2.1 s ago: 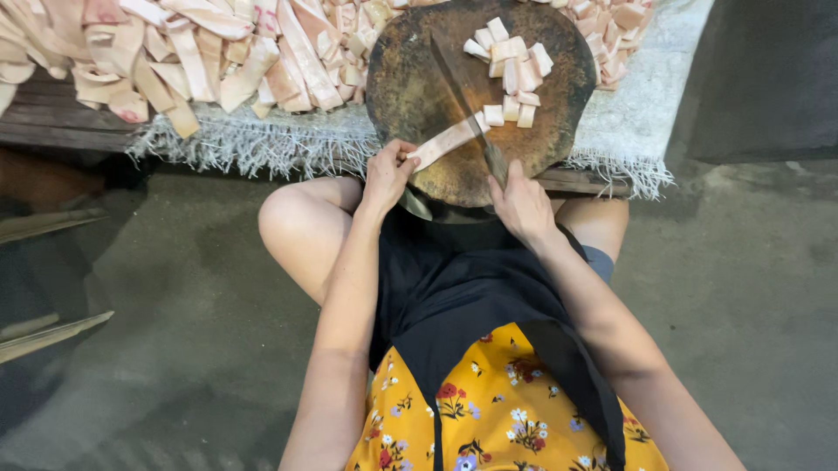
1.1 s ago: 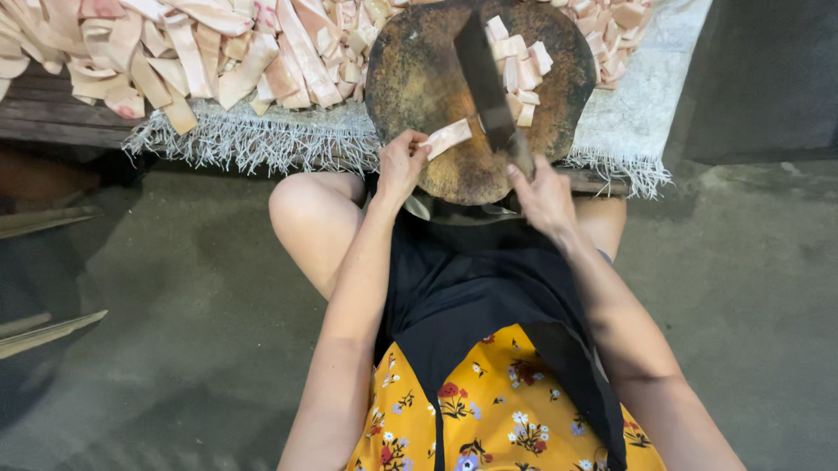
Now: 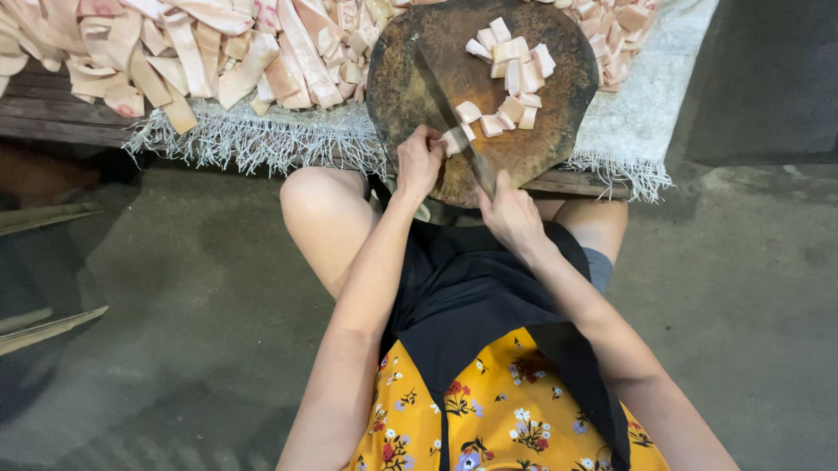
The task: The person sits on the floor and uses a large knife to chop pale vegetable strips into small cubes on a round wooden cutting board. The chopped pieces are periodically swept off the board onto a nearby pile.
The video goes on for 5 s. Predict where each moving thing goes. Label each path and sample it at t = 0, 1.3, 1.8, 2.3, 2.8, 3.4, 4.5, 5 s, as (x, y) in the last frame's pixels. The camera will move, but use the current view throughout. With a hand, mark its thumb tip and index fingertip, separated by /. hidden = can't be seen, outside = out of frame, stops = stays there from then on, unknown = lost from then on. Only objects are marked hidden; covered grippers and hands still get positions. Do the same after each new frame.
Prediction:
large cleaver: (452, 115) (504, 94) (510, 88) (517, 87) (511, 85) (515, 93) (525, 82) (528, 67)
pale strip with pink mark: hidden hidden (349, 9) (486, 129) (486, 129) (486, 129) (465, 66) (445, 136)
long pale strip: hidden (284, 6) outside (386, 101) (368, 97) (314, 3) (343, 41) (343, 41)
left hand: (441, 142)/(437, 138) (289, 16)/outside outside (441, 134)/(447, 116) (431, 97)/(438, 90) (326, 35)/(339, 48) (439, 68)/(433, 51) (400, 145)/(394, 135)
right hand: (478, 184)/(498, 174) (520, 172)/(539, 169) (524, 165)/(539, 167) (529, 164)/(541, 167) (525, 163)/(538, 164) (539, 172)/(553, 165) (545, 159)/(563, 157) (546, 157)/(563, 152)

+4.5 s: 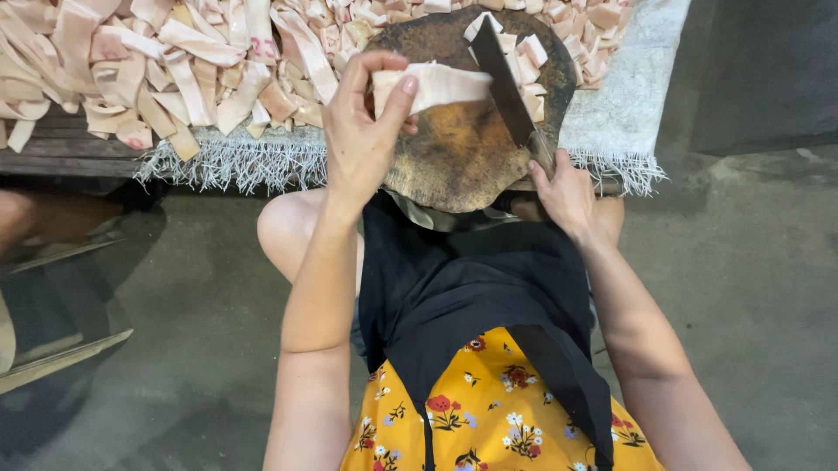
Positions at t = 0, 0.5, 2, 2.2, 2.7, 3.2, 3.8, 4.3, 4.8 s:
large cleaver: (505, 89) (504, 75) (457, 77) (483, 73) (454, 84) (489, 58) (513, 59) (482, 106) (464, 80)
pale strip with pink mark: (429, 86) (433, 148) (420, 120) (422, 122) (425, 127) (433, 129) (443, 130) (432, 137) (444, 138)
left hand: (406, 90)/(399, 74) (390, 161)/(384, 151) (384, 134)/(385, 123) (389, 137)/(391, 125) (396, 138)/(397, 126) (410, 138)/(407, 126) (419, 141)/(415, 130) (418, 141)/(414, 130) (429, 141)/(421, 134)
right hand: (532, 163)/(552, 159) (531, 162)/(549, 154) (489, 150)/(510, 141) (513, 152)/(530, 148) (483, 154)/(505, 150) (499, 148)/(518, 137) (517, 152)/(528, 144) (508, 178)/(515, 177) (486, 169)/(504, 163)

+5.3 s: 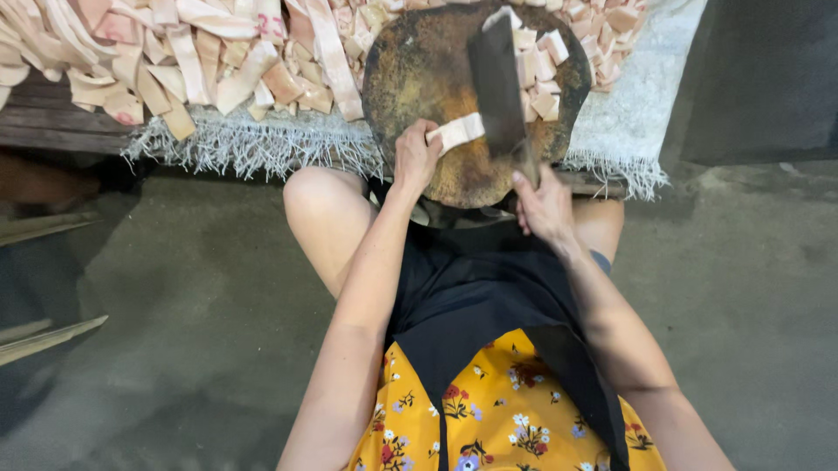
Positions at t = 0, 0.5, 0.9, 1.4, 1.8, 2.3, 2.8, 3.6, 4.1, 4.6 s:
large cleaver: (499, 92) (462, 103) (508, 68) (473, 105) (501, 80) (453, 82) (507, 59) (499, 80) (506, 78) (517, 65)
long pale strip: (337, 60) (337, 60) (337, 60) (337, 60) (337, 60) (337, 60) (337, 60) (313, 14) (449, 142) (443, 148)
left hand: (437, 136)/(432, 129) (436, 141)/(429, 136) (443, 140)/(434, 130) (446, 142)/(439, 137) (431, 137)/(424, 127) (454, 153)/(447, 138) (449, 103)/(444, 80) (316, 14)/(311, 8) (421, 149)/(413, 137) (405, 171)/(396, 164)
right hand: (514, 172)/(520, 177) (493, 182)/(513, 179) (523, 168)/(540, 158) (500, 181)/(517, 180) (505, 181)/(520, 172) (471, 149)/(490, 146) (524, 164)/(540, 154) (518, 161)/(536, 157) (527, 160)/(542, 164) (522, 170)/(540, 155)

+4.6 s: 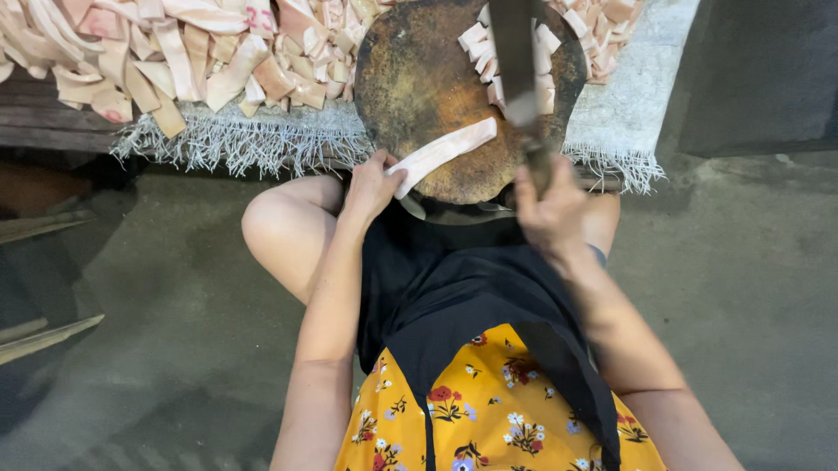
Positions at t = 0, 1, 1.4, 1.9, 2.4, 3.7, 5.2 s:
large cleaver: (516, 65) (466, 99) (529, 66) (492, 85) (452, 108) (498, 70) (474, 117)
left hand: (402, 173)/(393, 166) (403, 168)/(394, 162) (412, 158)/(403, 148) (412, 156)/(403, 148) (414, 153)/(406, 145) (423, 145)/(419, 135) (425, 142)/(417, 134)
right hand: (522, 173)/(540, 157) (495, 181)/(515, 174) (527, 163)/(545, 153) (513, 165)/(521, 165) (480, 181)/(502, 172) (516, 165)/(528, 160) (496, 196)/(499, 190)

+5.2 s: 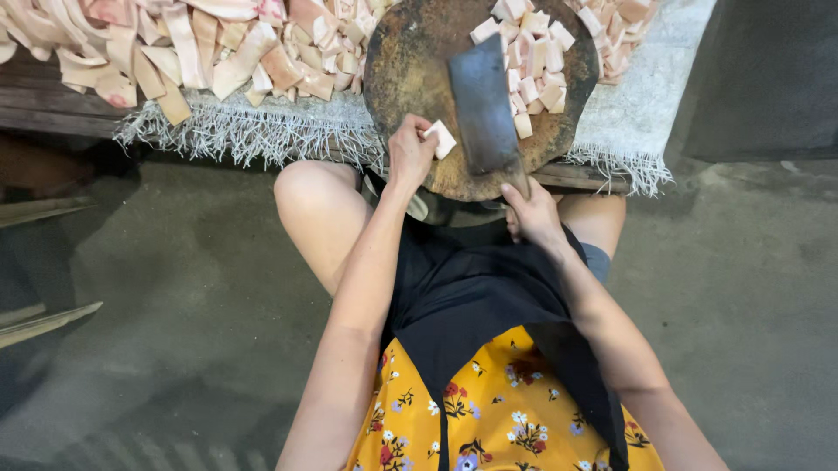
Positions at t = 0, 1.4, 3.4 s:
large cleaver: (484, 109) (457, 73) (531, 54)
left hand: (434, 133)/(426, 125) (448, 156)/(437, 136) outside
right hand: (504, 189)/(506, 183) (488, 150)/(496, 151) (542, 161)/(554, 164)

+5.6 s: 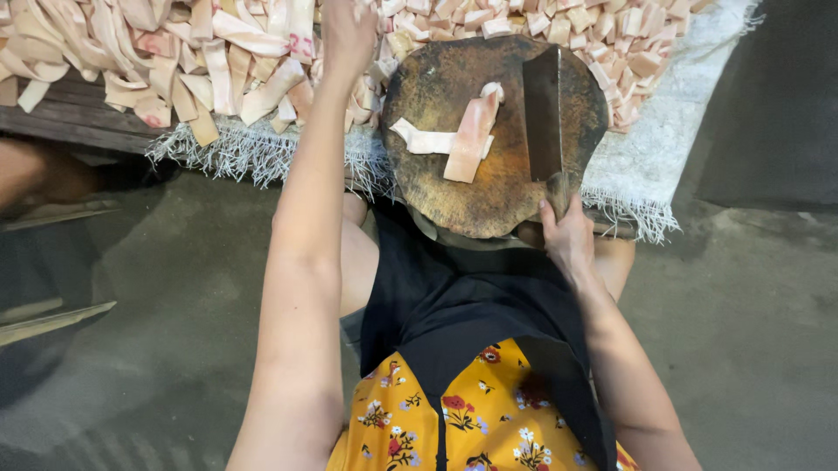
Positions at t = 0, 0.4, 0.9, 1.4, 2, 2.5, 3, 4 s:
large cleaver: (543, 118) (550, 115) (559, 123) (560, 125) (558, 122) (556, 121) (554, 123) (534, 123)
handful of pale cubes: (367, 98) (362, 86) outside hidden hidden hidden hidden hidden
bunch of pale strips: hidden hidden hidden hidden outside (289, 18) (443, 69) (471, 121)
left hand: (373, 14)/outside (386, 105)/(347, 72) (426, 12)/outside outside outside outside (427, 84)/(433, 83) (435, 103)/(438, 72)

